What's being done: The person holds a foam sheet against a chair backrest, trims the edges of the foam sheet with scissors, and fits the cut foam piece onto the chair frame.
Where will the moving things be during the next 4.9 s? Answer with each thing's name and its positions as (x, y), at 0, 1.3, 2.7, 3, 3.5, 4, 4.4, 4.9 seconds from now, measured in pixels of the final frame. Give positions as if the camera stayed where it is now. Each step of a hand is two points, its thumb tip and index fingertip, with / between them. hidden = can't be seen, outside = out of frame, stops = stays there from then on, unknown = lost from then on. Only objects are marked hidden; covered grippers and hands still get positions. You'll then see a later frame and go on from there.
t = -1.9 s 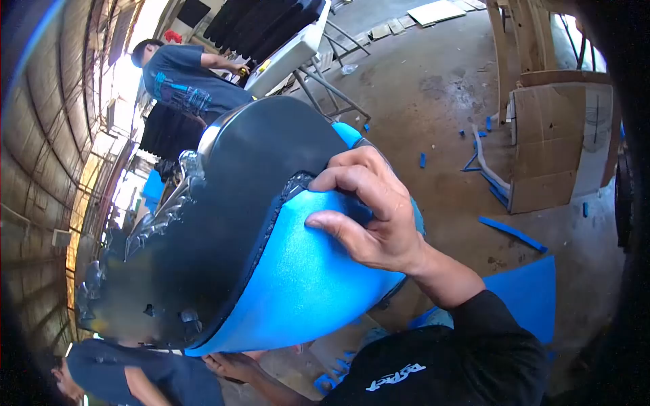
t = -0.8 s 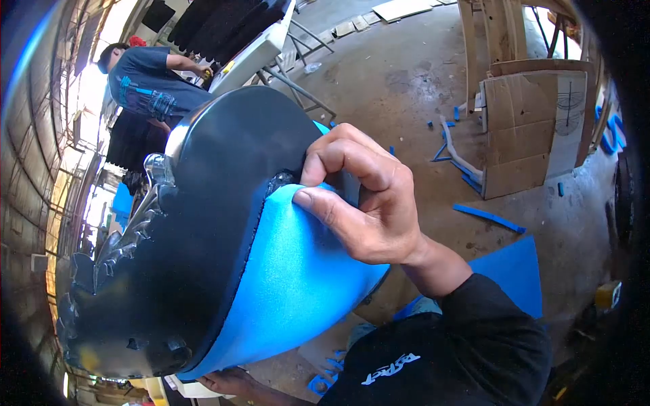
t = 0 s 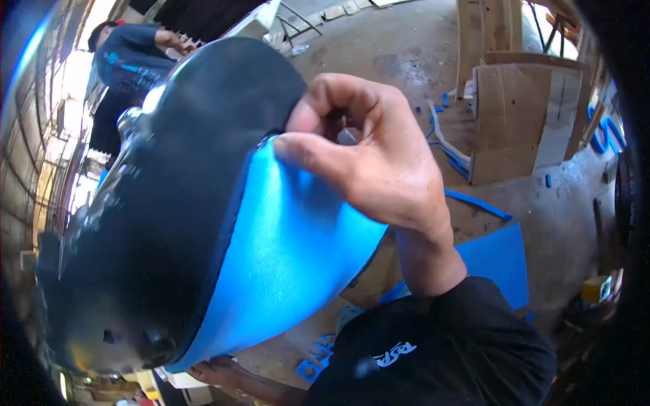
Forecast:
large blue foam sheet: (284, 259) (243, 306) (260, 335) (266, 327) (300, 320) (292, 308) (285, 297) (345, 279)
left hand: (184, 359)/(179, 349) (180, 369)/(179, 367) (177, 376)/(172, 376) (187, 374)/(169, 372) (260, 336)/(211, 370) unknown
right hand: (283, 150)/(304, 144) (311, 100)/(298, 87) (294, 144)/(304, 130) (282, 145)/(303, 110) (286, 243)/(290, 194) unknown

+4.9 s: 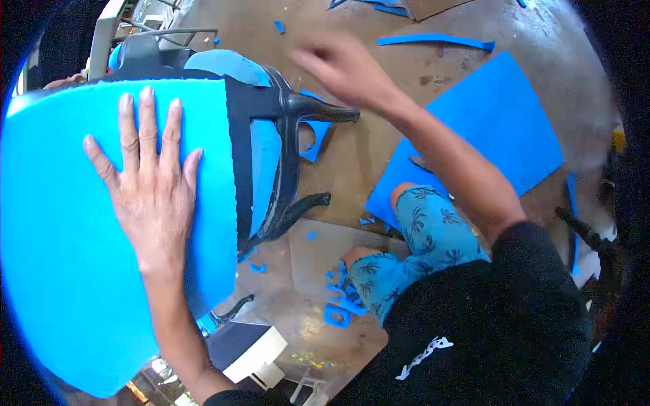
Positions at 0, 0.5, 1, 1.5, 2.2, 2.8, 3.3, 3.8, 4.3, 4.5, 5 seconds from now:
large blue foam sheet: (107, 228) (113, 180) (157, 180) (147, 145) (182, 162) (186, 141) (166, 137) (151, 137) (145, 139) (141, 139) (128, 142)
large scissors with white-wrapped handle: (419, 163) (441, 169) (444, 170) (446, 173) (297, 193) (258, 192) (255, 179) (259, 175) (256, 170) (257, 172) (257, 154)
left hand: (194, 151)/(177, 100) (168, 97)/(177, 67) (184, 116)/(190, 81) (195, 109)/(203, 70) (172, 111)/(174, 79) (176, 90)/(182, 56) (175, 93)/(180, 54) stops
right hand: (296, 65)/(299, 64) (450, 183)/(451, 180) (456, 190)/(458, 176) (460, 191)/(459, 180) (342, 221)/(332, 216) (289, 224)/(296, 208) (291, 203)/(287, 198) (294, 198)/(287, 194) (287, 199)/(289, 191) (291, 197)/(286, 192) (286, 185)/(292, 173)

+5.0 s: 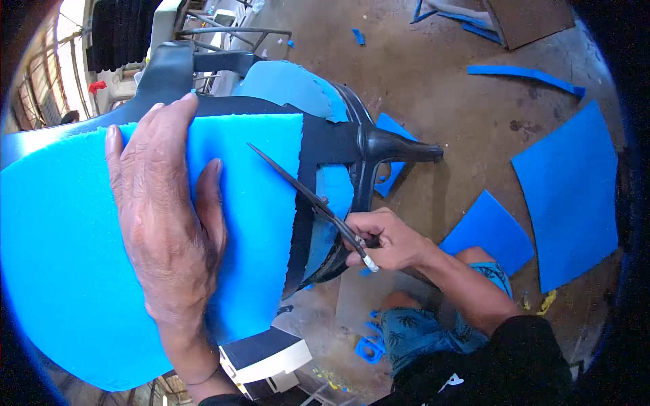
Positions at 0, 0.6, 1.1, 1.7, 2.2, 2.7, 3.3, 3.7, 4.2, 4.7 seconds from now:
large blue foam sheet: (137, 249) (110, 257) (100, 261) (88, 262) (82, 269) (84, 259) (88, 255) (89, 254) (150, 227) (154, 217)
large scissors with white-wrapped handle: (321, 206) (319, 183) (310, 173) (300, 160) (296, 150) (288, 149) (289, 144) (311, 126) (424, 173) (426, 177)
triangular blue foam offcut: hidden hidden hidden hidden hidden hidden (243, 99) (288, 65) (454, 186) (454, 186)
left hand: (199, 161)/(187, 100) (152, 168)/(131, 84) (137, 167)/(90, 98) (131, 169)/(83, 103) (128, 173)/(74, 110) (127, 181)/(66, 112) (129, 177)/(77, 104) (140, 172)/(87, 101) (236, 187)/(223, 149) (226, 179)/(226, 127)
right hand: (347, 263)/(357, 248) (355, 245)/(367, 228) (353, 228)/(363, 213) (342, 218)/(365, 199) (349, 206)/(370, 192) (342, 204)/(365, 187) (338, 201)/(366, 180) (344, 176)/(362, 173) (419, 217)/(425, 223) (422, 220)/(429, 225)

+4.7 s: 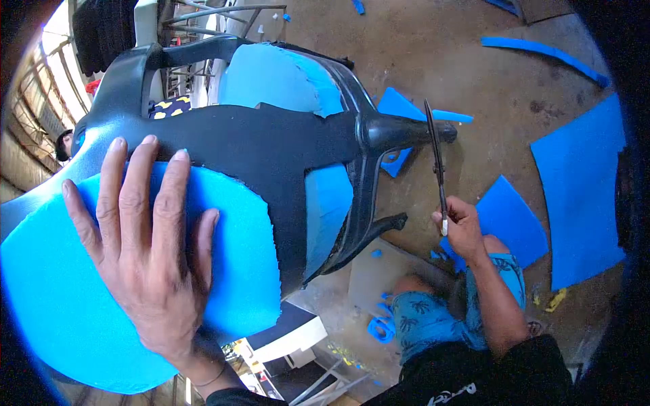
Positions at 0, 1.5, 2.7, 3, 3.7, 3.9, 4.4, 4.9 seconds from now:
large blue foam sheet: (122, 279) (149, 309) (363, 275) (422, 299) (478, 331) (469, 319) (460, 321) (452, 328)
large scissors with white-wrapped handle: (439, 167) (523, 268) (519, 350) (545, 332) (587, 326) (537, 363) (463, 391) (441, 388)
left hand: (192, 213)/(176, 160) (126, 263)/(100, 234) (406, 335)/(408, 321) (414, 343)/(419, 330) (445, 346)/(446, 343) (432, 348)/(434, 341) (429, 354)/(432, 347) (422, 358)/(427, 354)
right hand: (432, 216)/(440, 221) (508, 303)/(514, 305) (513, 348)/(516, 350) (549, 328)/(544, 336) (575, 331)/(576, 337) (530, 387)/(533, 385) outside (444, 404)/outside

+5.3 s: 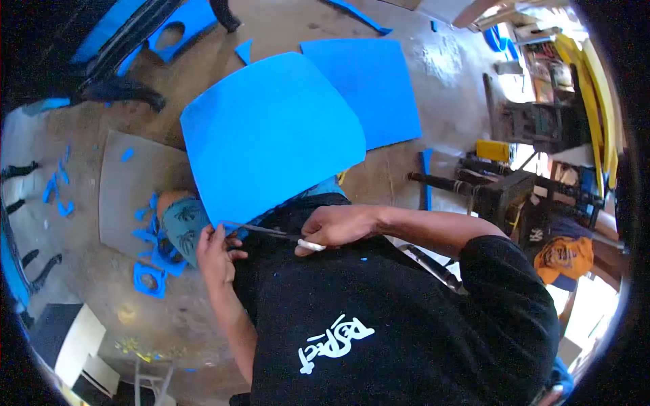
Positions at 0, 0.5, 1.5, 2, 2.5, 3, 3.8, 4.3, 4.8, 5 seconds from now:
large blue foam sheet: (272, 134) (240, 156) (233, 155) (231, 155) (231, 155) (228, 162) (225, 162) (232, 151) (267, 134) (269, 137)
large scissors with white-wrapped handle: (274, 233) (273, 236) (272, 235) (260, 234) (242, 233) (236, 233) (213, 232) (229, 195) (376, 113) (393, 126)
triangular blue foam offcut: hidden hidden hidden hidden hidden (238, 204) (230, 203) (172, 218) (155, 183) (155, 183)
left hand: (219, 226)/(221, 223) (217, 226)/(217, 224) (215, 227)/(214, 227) (213, 226)/(214, 227) (210, 225)/(211, 225) (208, 226)/(210, 225) (201, 227)/(202, 225) (160, 240)/(159, 234) (207, 174)/(209, 170) (216, 173)/(215, 168)
right hand: (297, 249)/(325, 251) (301, 247)/(329, 245) (300, 252)/(328, 247) (287, 256)/(313, 254) (268, 254)/(290, 252) (258, 254)/(281, 257) (230, 253)/(254, 260) (253, 231)/(270, 239) (366, 137)/(366, 147) (381, 139)/(381, 146)

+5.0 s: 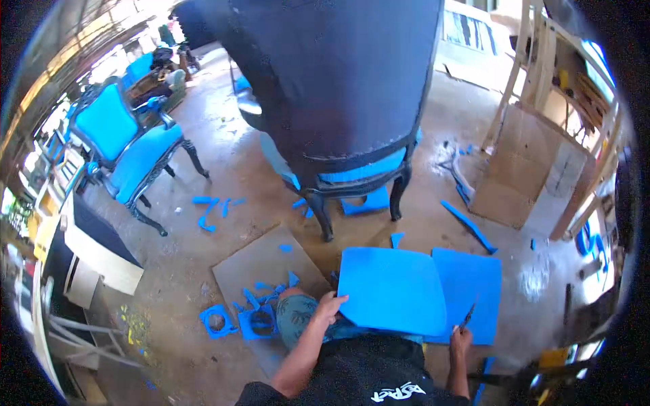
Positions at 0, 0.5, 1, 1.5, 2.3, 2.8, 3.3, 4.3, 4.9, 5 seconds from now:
large blue foam sheet: (391, 290) (390, 304) (407, 296) (408, 286) (377, 288) stops
large scissors with white-wrapped handle: (467, 319) (473, 316) (489, 298) (471, 311) (365, 327) (341, 326) (342, 322) stops
left hand: (349, 294)/(348, 293) (354, 317)/(353, 311) (348, 310)/(346, 300) (353, 305)/(351, 305) (334, 309)/(336, 314) (333, 307)/(333, 315) (335, 308)/(335, 314) stops
right hand: (456, 327)/(453, 333) (459, 318)/(458, 322) (467, 312)/(467, 316) (456, 323)/(455, 328) (377, 338)/(381, 353) (344, 337)/(351, 355) (344, 333)/(350, 352) (341, 330)/(346, 348) (339, 337)/(346, 350) (338, 337)/(345, 350)

